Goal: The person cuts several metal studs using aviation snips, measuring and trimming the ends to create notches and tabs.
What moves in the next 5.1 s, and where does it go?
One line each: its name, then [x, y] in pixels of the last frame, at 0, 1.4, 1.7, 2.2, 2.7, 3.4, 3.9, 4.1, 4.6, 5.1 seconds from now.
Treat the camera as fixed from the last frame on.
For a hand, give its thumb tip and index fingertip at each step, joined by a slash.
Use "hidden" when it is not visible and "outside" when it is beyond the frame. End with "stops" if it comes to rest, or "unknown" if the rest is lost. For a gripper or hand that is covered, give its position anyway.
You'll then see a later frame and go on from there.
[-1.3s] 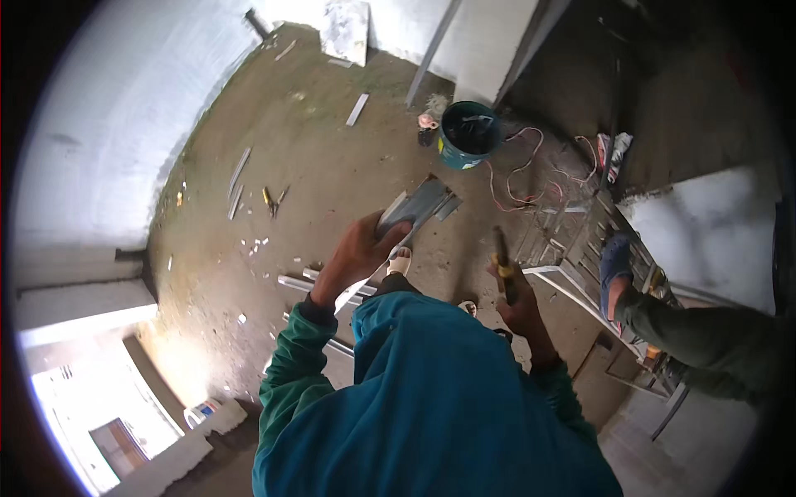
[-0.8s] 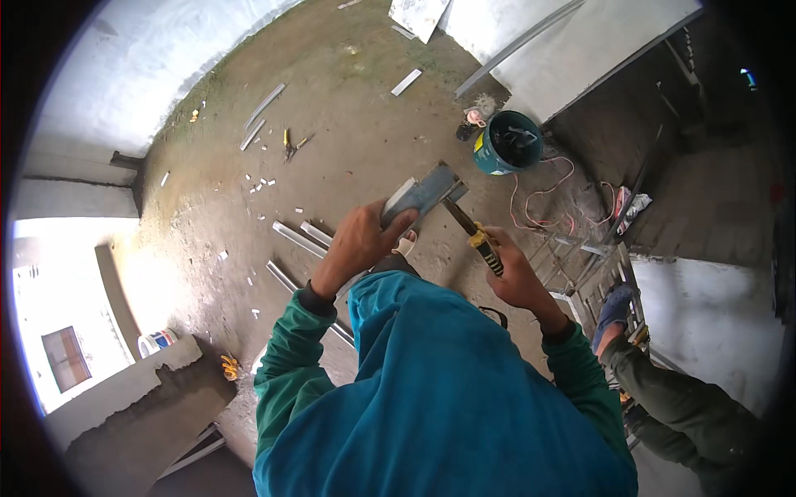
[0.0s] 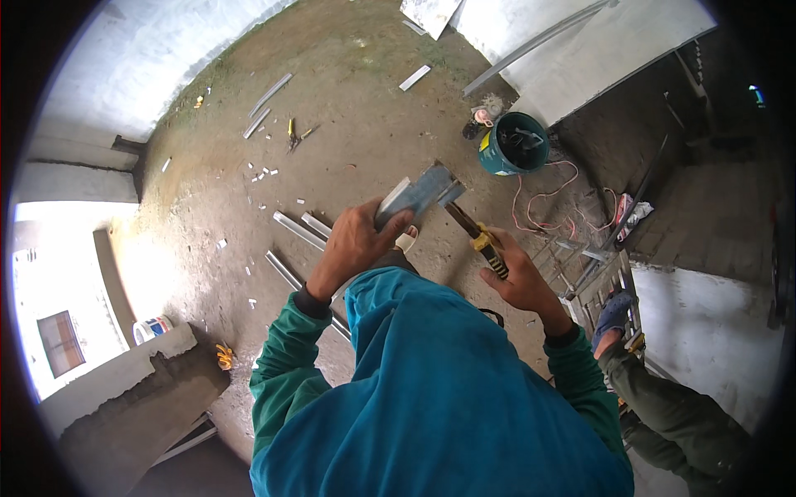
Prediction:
metal stud with notched ends: [393, 216] [391, 219] [382, 206] [375, 224] [385, 222] [401, 193] [396, 188] [397, 182] [395, 182] [366, 201]
yellow and black hand seamer: [479, 239] [467, 237] [444, 217] [464, 238] [482, 237] [454, 216] [464, 216] [450, 209] [440, 209] [440, 209]
left hand: [412, 214]/[392, 221] [407, 220]/[386, 222] [392, 202]/[373, 203] [395, 213]/[387, 220] [406, 216]/[397, 216] [408, 207]/[384, 196] [415, 195]/[398, 197] [403, 192]/[376, 186] [399, 191]/[375, 184] [387, 186]/[370, 189]
right hand: [484, 271]/[481, 241] [467, 261]/[471, 241] [454, 240]/[461, 228] [465, 260]/[467, 239] [480, 264]/[477, 245] [449, 249]/[460, 248] [456, 244]/[468, 239] [449, 246]/[460, 247] [432, 237]/[443, 251] [438, 242]/[451, 245]

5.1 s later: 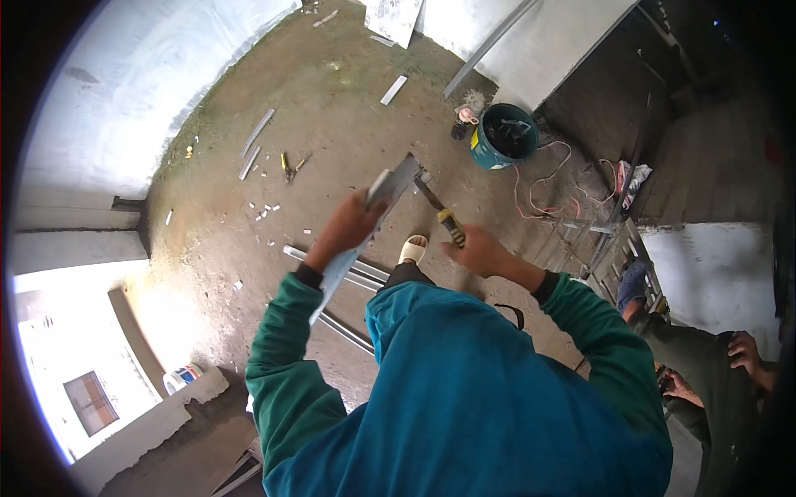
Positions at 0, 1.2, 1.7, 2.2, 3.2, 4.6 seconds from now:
metal stud with notched ends: [371, 221] [396, 201] [378, 227] [397, 251] [381, 245] [383, 237]
yellow and black hand seamer: [444, 216] [442, 218] [458, 219] [487, 232] [487, 223] [480, 221]
left hand: [388, 204]/[373, 209] [400, 211]/[379, 199] [400, 200]/[397, 205] [412, 216]/[415, 231] [410, 202]/[416, 222] [411, 202]/[414, 215]
right hand: [447, 249]/[461, 249] [438, 248]/[457, 255] [455, 248]/[465, 245] [476, 249]/[480, 233] [484, 250]/[478, 227] [472, 244]/[479, 234]

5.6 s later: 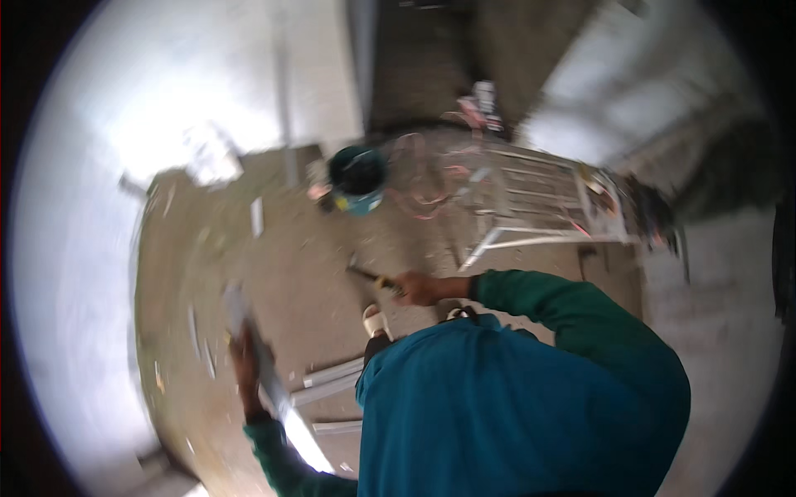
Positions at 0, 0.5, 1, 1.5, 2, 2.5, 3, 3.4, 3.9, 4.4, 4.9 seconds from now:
metal stud with notched ends: [269, 379] [200, 399] [297, 462] [292, 434] [219, 402] [201, 442] [223, 461] [261, 412] [274, 383] [291, 375] [299, 371]
yellow and black hand seamer: [381, 281] [311, 344] [509, 210] [516, 200] hidden hidden hidden hidden hidden hidden hidden
left hand: [243, 324]/[256, 332] [174, 388]/[179, 377] [249, 424]/[250, 426] [257, 406]/[263, 409] [239, 391]/[229, 398] [213, 430]/[212, 435] [247, 480]/[256, 493] [328, 427]/[327, 428] [284, 356]/[288, 355] [300, 364]/[304, 379] [316, 360]/[319, 376]
right hand: [391, 304]/[401, 294] [327, 355]/[328, 360] [504, 228]/[511, 218] [505, 212]/[517, 207] [426, 200]/[434, 192] [218, 314]/[216, 310] [226, 406]/[232, 435] [277, 398]/[281, 409] [264, 370]/[272, 383] [289, 364]/[296, 371] [312, 416]/[318, 424]

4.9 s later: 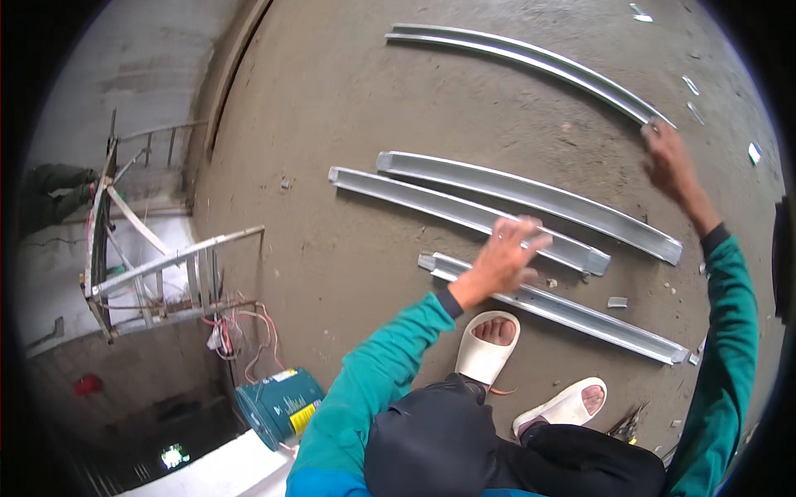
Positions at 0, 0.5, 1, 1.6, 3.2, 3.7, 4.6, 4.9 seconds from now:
metal stud with notched ends: [556, 309] [556, 309] [556, 309] [556, 309] [594, 328] [597, 327] [589, 332] [596, 334]
plain metal stud: [537, 56] [542, 49] [544, 147] [515, 311] [605, 316] [601, 314] [610, 331] [602, 323]
long metal stud with end tab: [537, 194] [557, 174] [541, 90] stops
short metal stud with end tab: [466, 212] [487, 184] [494, 120] stops
left hand: [527, 280]/[546, 244] [533, 214]/[541, 185] [486, 185]/[485, 175] [534, 319]/[550, 291] [634, 322]/[628, 318] [631, 327]/[624, 322] [639, 346]/[630, 332] [643, 338]/[636, 325]
right hand: [644, 164]/[643, 134] [642, 120]/[642, 94] unknown

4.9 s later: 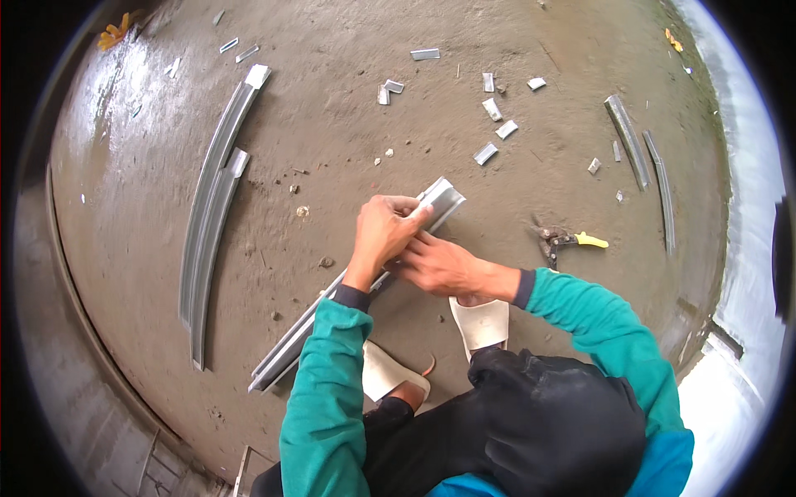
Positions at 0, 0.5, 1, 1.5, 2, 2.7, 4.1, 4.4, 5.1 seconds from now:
metal stud with notched ends: [373, 281] [358, 272] [261, 189] [234, 204] stops
plain metal stud: [338, 288] [224, 283] [235, 374] [347, 279] [356, 283] [358, 279] [357, 283] stops
yellow-handled aviation snips: [560, 241] [560, 241] [560, 241] [560, 241] [557, 255] [498, 252] [499, 248] [499, 252] [502, 246]
left hand: [423, 210]/[412, 209] [189, 203]/[214, 199] [205, 338]/[215, 304] [440, 206]/[423, 202] [455, 207]/[443, 203] stops
right hand: [416, 277]/[395, 261] [380, 254]/[369, 241] [271, 187]/[267, 177] [554, 276]/[592, 220] [556, 285]/[568, 254] [507, 285]/[505, 253] [505, 274]/[512, 260] [495, 270]/[512, 271] [508, 272]/[516, 267]

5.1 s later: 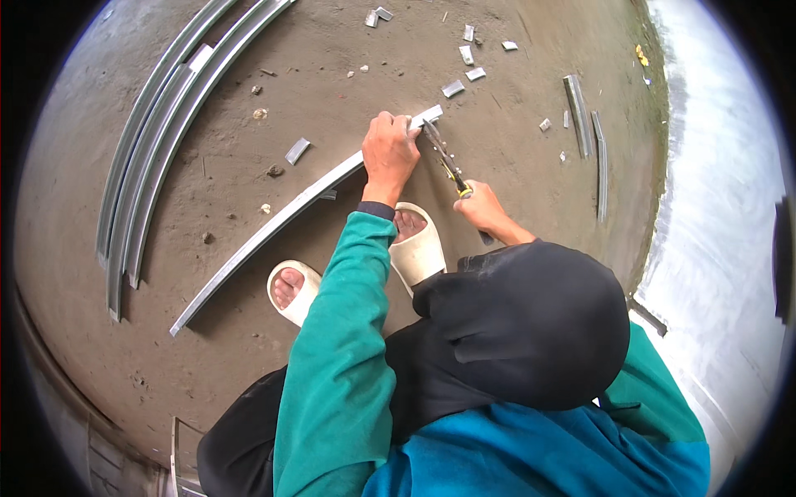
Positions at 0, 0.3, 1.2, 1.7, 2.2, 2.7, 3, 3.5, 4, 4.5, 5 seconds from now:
plain metal stud: [298, 205] [299, 203] [295, 209] [292, 210] [290, 213] [293, 207] [292, 202] [293, 186] [295, 188] [296, 189] [291, 194]
left hand: [415, 131]/[407, 121] [398, 139]/[394, 129] [390, 141]/[390, 139] [392, 140]/[393, 138] [390, 140]/[390, 138] [390, 143]/[391, 137] [391, 139]/[385, 127] [416, 115]/[390, 108] [417, 117]/[389, 111] [417, 118]/[391, 113] [407, 125]/[385, 116]
right hand: [457, 203]/[464, 200] [458, 204]/[467, 207] [462, 214]/[467, 210] [451, 196]/[468, 208] [456, 205]/[465, 202] [459, 206]/[465, 202] [460, 213]/[462, 212] [463, 212]/[473, 214] [464, 205]/[476, 208] [460, 202]/[472, 204] [448, 204]/[457, 207]

